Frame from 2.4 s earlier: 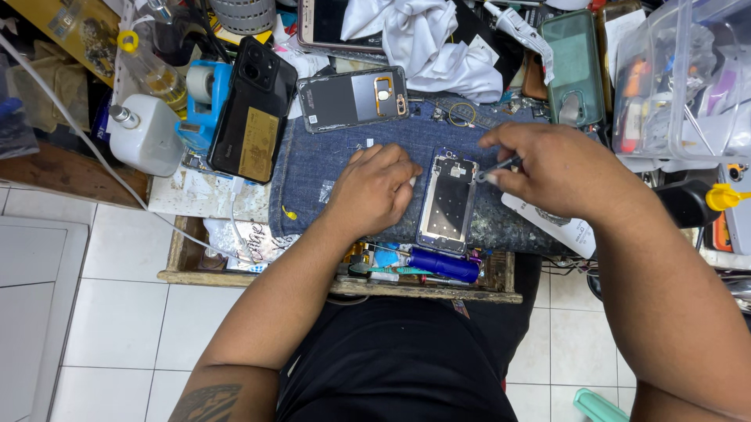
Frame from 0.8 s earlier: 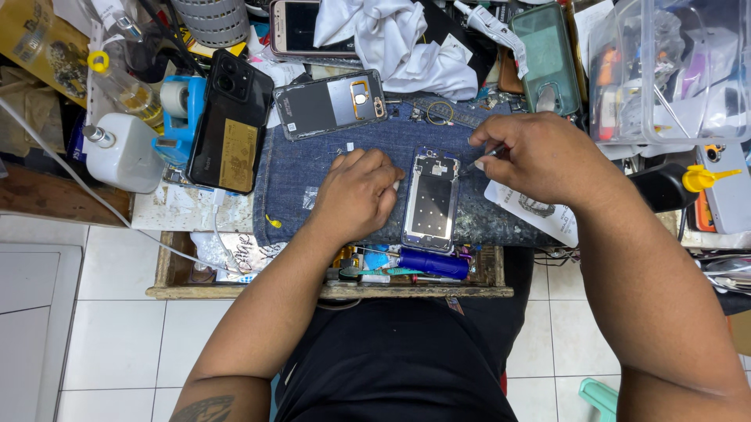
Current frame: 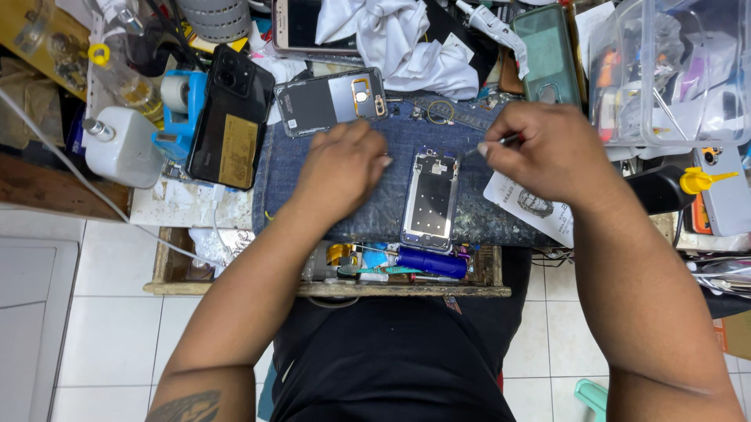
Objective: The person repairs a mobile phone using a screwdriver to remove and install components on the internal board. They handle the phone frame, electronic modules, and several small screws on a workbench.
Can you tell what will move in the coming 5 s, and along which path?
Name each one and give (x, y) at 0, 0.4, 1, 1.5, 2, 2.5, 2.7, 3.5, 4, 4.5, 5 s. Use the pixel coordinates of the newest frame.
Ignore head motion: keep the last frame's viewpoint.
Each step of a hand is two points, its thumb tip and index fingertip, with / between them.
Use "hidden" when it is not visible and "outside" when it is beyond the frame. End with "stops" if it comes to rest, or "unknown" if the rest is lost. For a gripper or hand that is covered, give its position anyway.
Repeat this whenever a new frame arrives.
small precision screwdriver: (498, 143) (481, 150) (463, 146) (463, 151) (462, 156) (466, 155) (473, 150) (461, 140) (468, 137) (472, 140) (458, 191)
left hand: (384, 162)/(377, 156) (344, 163)/(347, 156) (397, 166)/(400, 153) (461, 175)/(461, 140) (455, 175)/(463, 150) (412, 154)/(421, 141) (391, 182)/(402, 168) (419, 245)/(416, 182) (420, 248)/(418, 181) (424, 175)/(419, 149) (358, 174)/(366, 157)
right hand: (485, 149)/(496, 140) (469, 160)/(477, 150) (445, 154)/(460, 143) (444, 157)/(451, 132) (456, 162)/(453, 129) (457, 166)/(451, 133) (459, 157)/(456, 132) (457, 143)/(459, 116) (455, 150)/(457, 121) (469, 147)/(466, 121) (451, 197)/(453, 181)

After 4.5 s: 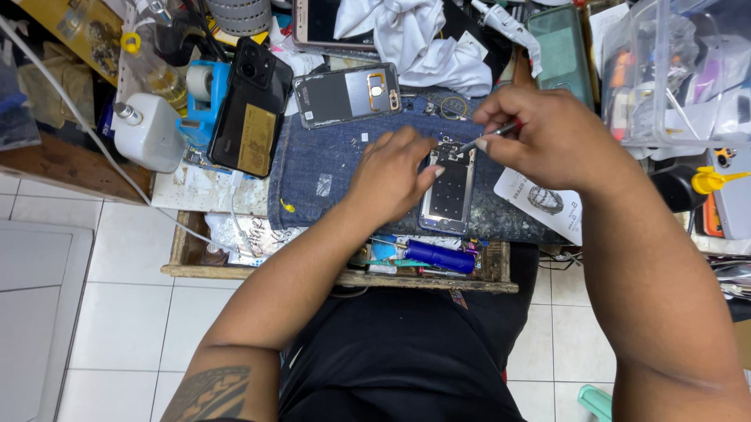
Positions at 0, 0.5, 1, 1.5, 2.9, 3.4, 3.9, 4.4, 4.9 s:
small precision screwdriver: (487, 137) (472, 186) (461, 192) (448, 201) hidden hidden hidden (442, 198) (451, 194)
left hand: (438, 171)/(434, 145) (374, 168)/(382, 152) (413, 240)/(419, 206) (421, 233)/(419, 209) (434, 217)/(438, 196) (435, 215)/(429, 195) (427, 206)/(433, 202) (405, 222)/(410, 207) (414, 222)/(415, 207)
right hand: (484, 144)/(482, 118) (465, 191)/(467, 176) (451, 197)/(454, 183) (438, 211)/(433, 198) (428, 211)/(420, 188) (426, 209)/(423, 193) (423, 208)/(429, 188) (435, 205)/(433, 183) (448, 201)/(446, 180)

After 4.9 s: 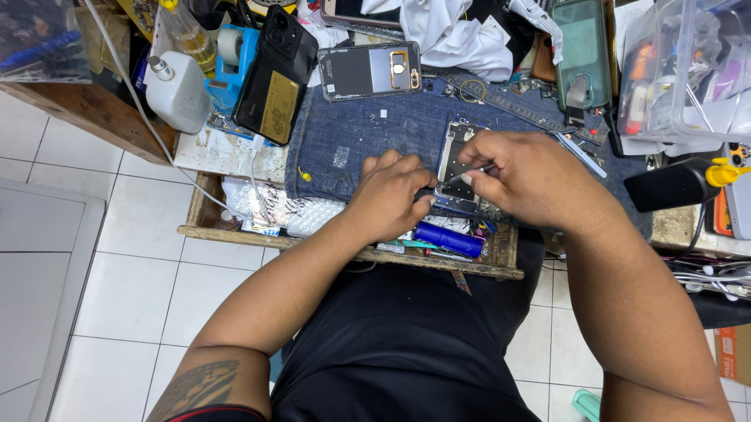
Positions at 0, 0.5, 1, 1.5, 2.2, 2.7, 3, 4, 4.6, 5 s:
small precision screwdriver: (472, 172) (496, 183) (491, 182) (482, 184) (469, 187) (470, 191) (480, 182) (496, 181) (504, 186) (503, 185)
left hand: (430, 202)/(432, 187) (393, 154)/(394, 149) (420, 166)/(424, 155) (467, 208)/(467, 185) (462, 210)/(465, 177) (448, 198)/(461, 183) (429, 202)/(445, 181) (438, 202)/(439, 195) (395, 152)/(404, 141) (469, 196)/(477, 185)
right hand: (469, 178)/(467, 158) (486, 184)/(493, 171) (478, 185)/(485, 172) (464, 203)/(455, 181) (462, 195)/(461, 172) (467, 195)/(462, 171) (471, 191)/(469, 168) (494, 189)/(491, 168) stops

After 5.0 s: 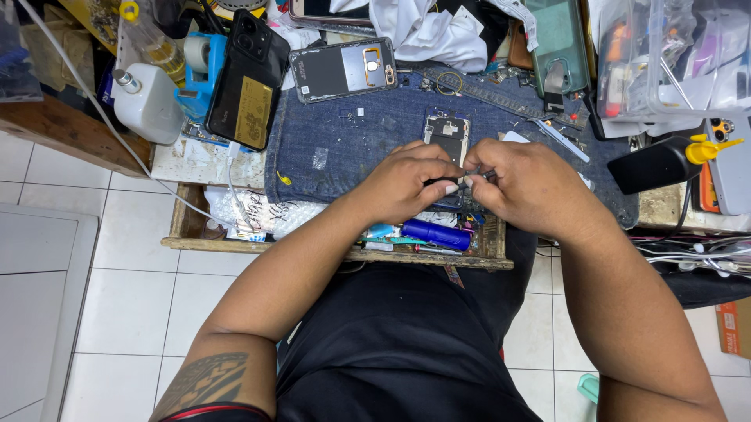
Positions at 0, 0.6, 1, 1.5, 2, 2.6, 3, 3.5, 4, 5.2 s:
small precision screwdriver: (481, 176) (479, 177) (475, 175) hidden hidden hidden hidden hidden (475, 171) (493, 160)
left hand: (451, 189)/(458, 177) (453, 194)/(456, 186) (453, 190)/(455, 185) (455, 196)/(458, 193) (456, 193)/(457, 191) (462, 206)/(467, 178) (465, 199)/(471, 173) (458, 200)/(454, 183) (446, 209)/(459, 165) (450, 191)/(451, 170)
right hand: (472, 185)/(471, 164) (467, 184)/(468, 166) (464, 182)/(466, 166) (455, 179)/(462, 172) (453, 175)/(462, 169) (469, 192)/(463, 170) (469, 162)/(469, 151) (461, 193)/(453, 173) (466, 180)/(467, 166) (489, 167)/(489, 147)

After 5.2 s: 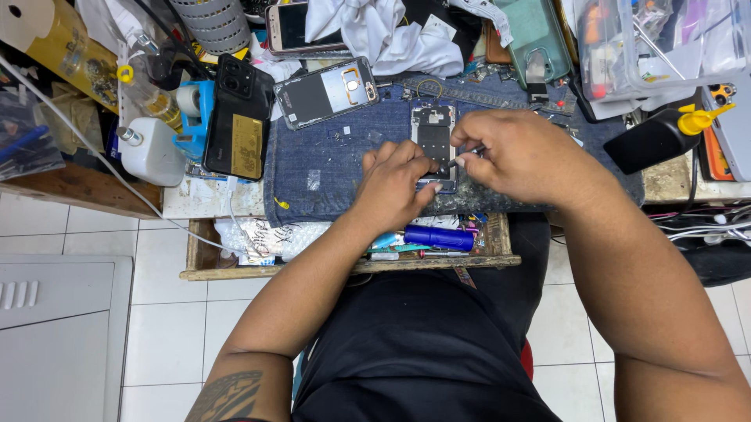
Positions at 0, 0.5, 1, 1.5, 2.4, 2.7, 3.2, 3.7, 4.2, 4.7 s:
small precision screwdriver: (467, 155) (503, 156) (496, 159) hidden hidden hidden hidden (475, 156) (476, 155) (483, 163)
left hand: (437, 192)/(435, 171) (364, 159)/(364, 152) (399, 170)/(400, 161) (461, 183)/(471, 174) (459, 188)/(465, 179) (459, 181)/(467, 173) (461, 189)/(466, 166) (441, 187)/(450, 160) (444, 192)/(450, 169) (391, 160)/(396, 157)
right hand: (464, 162)/(461, 143) (490, 163)/(492, 148) (486, 166)/(485, 151) (460, 167)/(465, 148) (454, 165)/(468, 149) (457, 163)/(470, 147) (460, 183)/(457, 157) (469, 169)/(465, 150) (476, 169)/(467, 150) (475, 174)/(473, 157)

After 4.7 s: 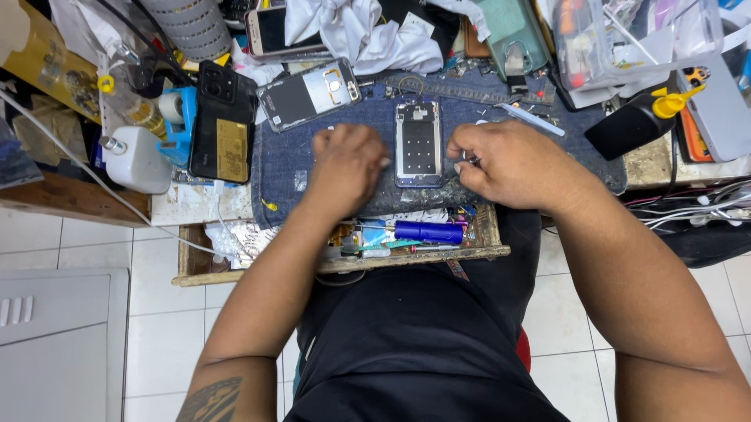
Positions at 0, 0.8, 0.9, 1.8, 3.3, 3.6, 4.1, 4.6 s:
small precision screwdriver: (467, 159) (463, 165) hidden hidden (492, 159) (539, 170) (550, 197) (551, 191)
left hand: (379, 161)/(383, 158) (392, 162)/(396, 151) (425, 174)/(430, 156) (451, 188)/(463, 165) (439, 194)/(444, 183) (437, 193)/(441, 184) (439, 190)/(429, 177) (440, 187)/(434, 175)
right hand: (460, 170)/(457, 154) (459, 174)/(454, 160) (453, 179)/(446, 161) (440, 170)/(452, 153) (477, 167)/(473, 143) (523, 177)/(531, 154) (546, 199)/(555, 175) (543, 193)/(552, 170)

